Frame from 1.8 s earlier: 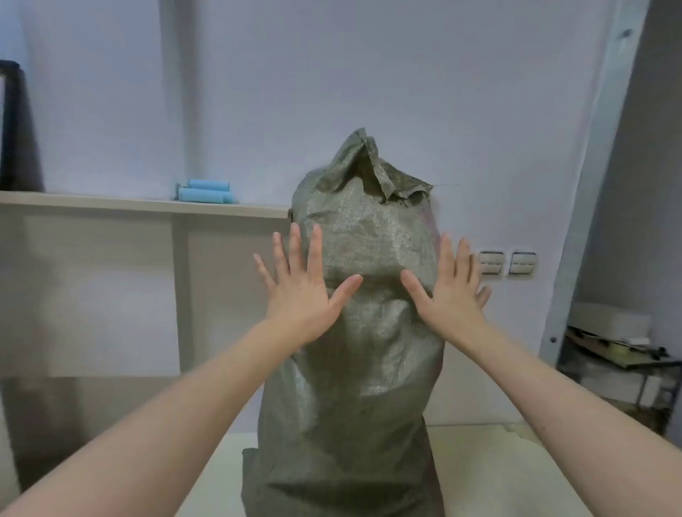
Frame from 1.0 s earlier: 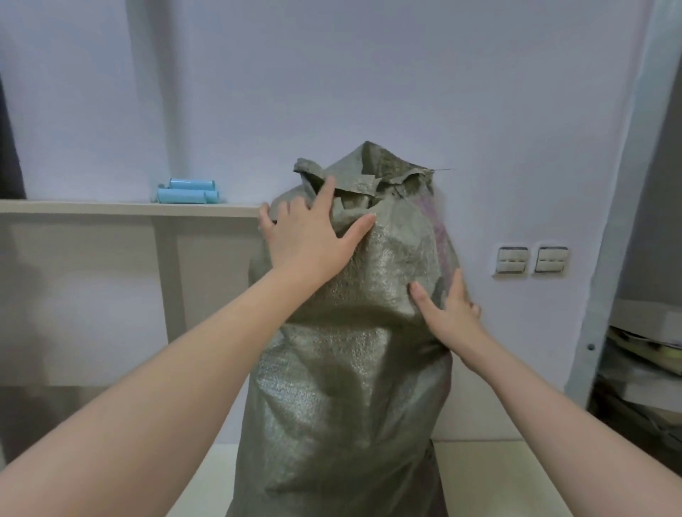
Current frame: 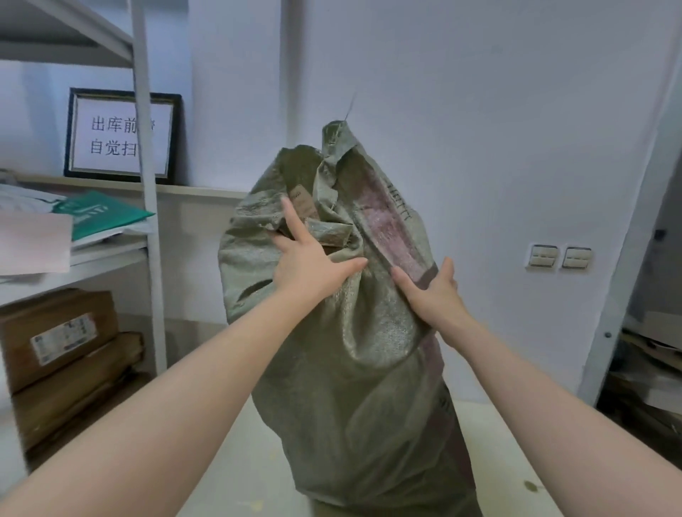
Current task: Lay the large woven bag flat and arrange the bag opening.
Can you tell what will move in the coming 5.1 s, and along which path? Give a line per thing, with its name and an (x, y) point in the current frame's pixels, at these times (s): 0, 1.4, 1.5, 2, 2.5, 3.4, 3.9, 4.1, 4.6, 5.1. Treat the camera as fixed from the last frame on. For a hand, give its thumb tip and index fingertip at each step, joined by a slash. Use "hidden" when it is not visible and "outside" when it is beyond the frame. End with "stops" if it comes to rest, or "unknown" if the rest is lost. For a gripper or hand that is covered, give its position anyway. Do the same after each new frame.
large gray-green woven bag: (354, 341) (492, 408) (493, 430) (439, 457) (443, 460) (452, 456) (443, 450) (431, 442) (427, 395) (467, 341)
left hand: (369, 256)/(287, 195) (370, 317)/(368, 337) (361, 338)/(350, 341) (319, 342)/(288, 400) (316, 419)/(274, 417) (347, 390)/(326, 394) (331, 387)/(321, 387) (321, 387)/(318, 385) (303, 406)/(297, 410) (364, 405)/(374, 409)
right hand: (390, 266)/(446, 254) (495, 277)/(487, 302) (468, 298)/(462, 320) (356, 367)/(354, 379) (426, 386)/(445, 368) (500, 419)/(564, 425) (545, 427)/(561, 460) (518, 424)/(537, 441) (487, 325)/(497, 328) (470, 269)/(480, 265)

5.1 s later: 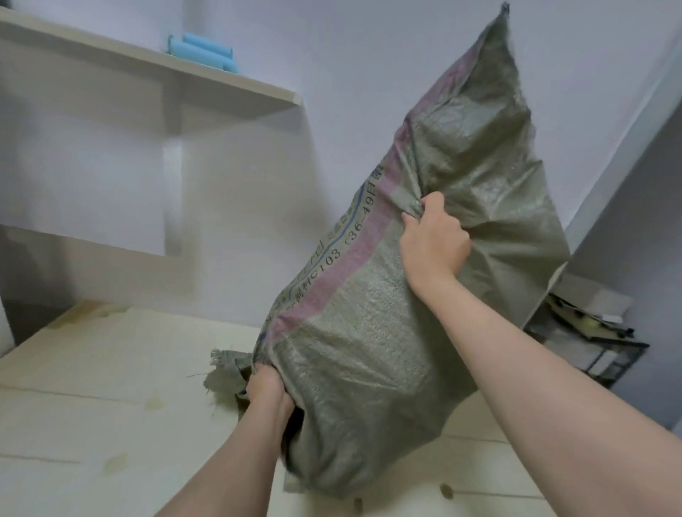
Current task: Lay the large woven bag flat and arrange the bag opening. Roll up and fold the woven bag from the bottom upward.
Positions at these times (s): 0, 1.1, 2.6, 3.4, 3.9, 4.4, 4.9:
large gray-green woven bag: (394, 298) (294, 283) (275, 256) (264, 270) (268, 269) (286, 274) (316, 257)
left hand: (260, 361)/(275, 364) (259, 162)/(207, 181) (163, 130)/(172, 124) (234, 73)/(139, 109) (254, 118)/(254, 124) (241, 79)/(130, 105) (196, 84)/(204, 88)
right hand: (414, 209)/(429, 205) (243, 258)/(231, 235) (415, 185)/(402, 189) (359, 98)/(366, 145) (293, 115)/(316, 155) (402, 153)/(390, 163) (475, 115)/(459, 110)

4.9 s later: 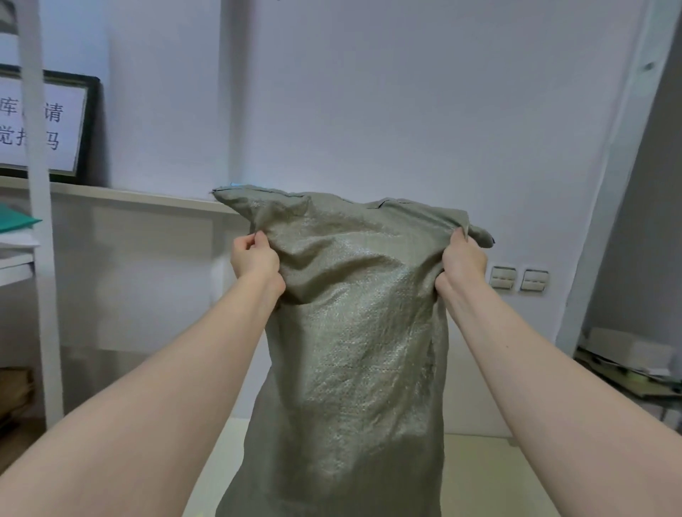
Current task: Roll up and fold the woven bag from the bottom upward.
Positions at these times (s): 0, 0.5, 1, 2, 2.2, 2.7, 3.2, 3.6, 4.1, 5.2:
large gray-green woven bag: (354, 352) (347, 325) (345, 339) (350, 299) (348, 279) (357, 320) (349, 343) (350, 301) (347, 330) (346, 309)
left hand: (255, 234)/(260, 235) (260, 225)/(265, 229) (256, 180)/(240, 213) (278, 138)/(288, 132) (285, 120)/(294, 111) (267, 176)/(275, 181) (305, 230)/(279, 231) (284, 187)/(287, 184) (325, 215)/(268, 213) (274, 160)/(273, 159)
right hand: (459, 230)/(447, 226) (445, 215)/(433, 211) (428, 222)/(447, 230) (452, 129)/(437, 131) (450, 106)/(435, 107) (385, 197)/(407, 205) (414, 257)/(411, 247) (429, 184)/(426, 167) (373, 231)/(407, 226) (408, 188)/(407, 183)

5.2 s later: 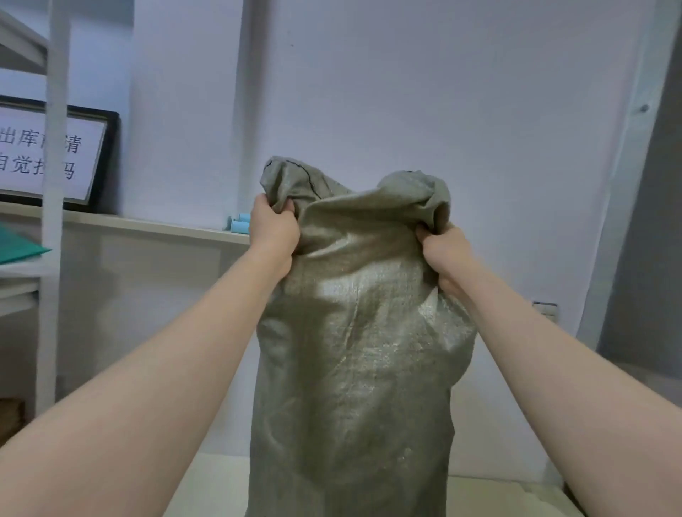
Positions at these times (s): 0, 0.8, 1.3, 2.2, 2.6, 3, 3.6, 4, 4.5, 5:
large gray-green woven bag: (357, 346) (355, 376) (351, 347) (343, 352) (340, 355) (347, 307) (346, 358) (344, 370) (349, 338) (347, 363)
left hand: (288, 196)/(287, 195) (261, 292)/(233, 317) (268, 266)/(280, 268) (262, 204)/(215, 243) (269, 243)/(273, 233) (288, 177)/(303, 170) (304, 239)/(234, 241) (296, 283)/(293, 287) (306, 234)/(308, 237) (267, 270)/(255, 280)
right hand: (419, 225)/(418, 219) (438, 303)/(453, 339) (466, 269)/(445, 269) (468, 230)/(484, 262) (400, 259)/(402, 266) (433, 185)/(437, 193) (386, 294)/(404, 292) (401, 307)/(404, 299) (418, 262)/(423, 250) (448, 279)/(437, 296)

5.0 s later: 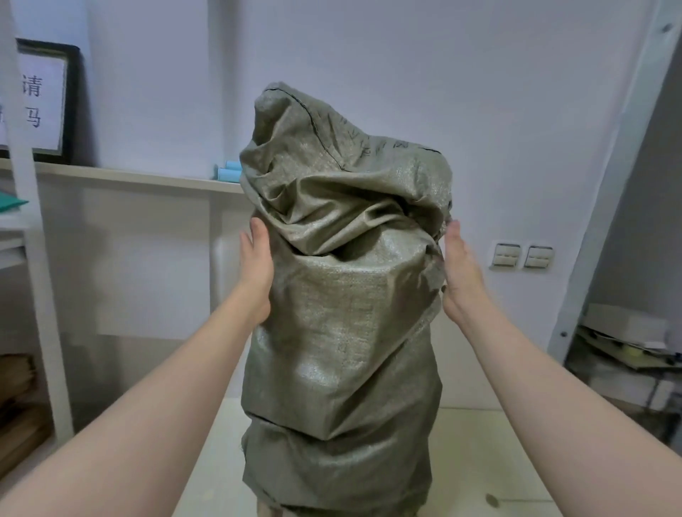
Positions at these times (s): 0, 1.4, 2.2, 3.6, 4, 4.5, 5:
large gray-green woven bag: (343, 304) (349, 277) (350, 293) (356, 272) (358, 275) (366, 297) (369, 304)
left hand: (257, 212)/(246, 226) (273, 202)/(285, 209) (272, 183)/(242, 221) (253, 166)/(264, 179) (245, 126)/(287, 162) (296, 197)/(290, 164) (288, 205)/(287, 168)
right hand: (445, 215)/(434, 237) (437, 223)/(427, 224) (437, 197)/(442, 220) (456, 225)/(449, 221) (499, 172)/(476, 192) (478, 183)/(470, 184) (443, 184)/(446, 198)

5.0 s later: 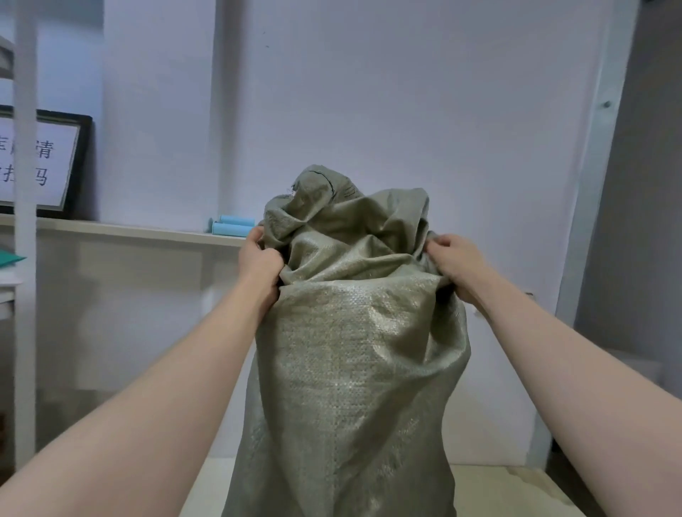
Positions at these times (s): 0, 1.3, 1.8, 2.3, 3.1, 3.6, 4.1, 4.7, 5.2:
large gray-green woven bag: (354, 357) (369, 374) (358, 380) (353, 314) (353, 346) (349, 355) (350, 366) (352, 358) (351, 365)
left hand: (277, 263)/(277, 229) (346, 274)/(282, 249) (297, 302)/(294, 282) (291, 230)/(273, 183) (339, 274)/(335, 259) (358, 279)/(330, 253) (357, 288)/(327, 264) (362, 275)/(333, 272) (346, 280)/(314, 251)
right hand: (419, 243)/(423, 254) (410, 278)/(425, 281) (398, 281)/(407, 269) (420, 229)/(406, 198) (366, 288)/(360, 244) (361, 281)/(366, 259) (365, 297)/(377, 279) (352, 251)/(365, 271) (365, 284)/(372, 271)

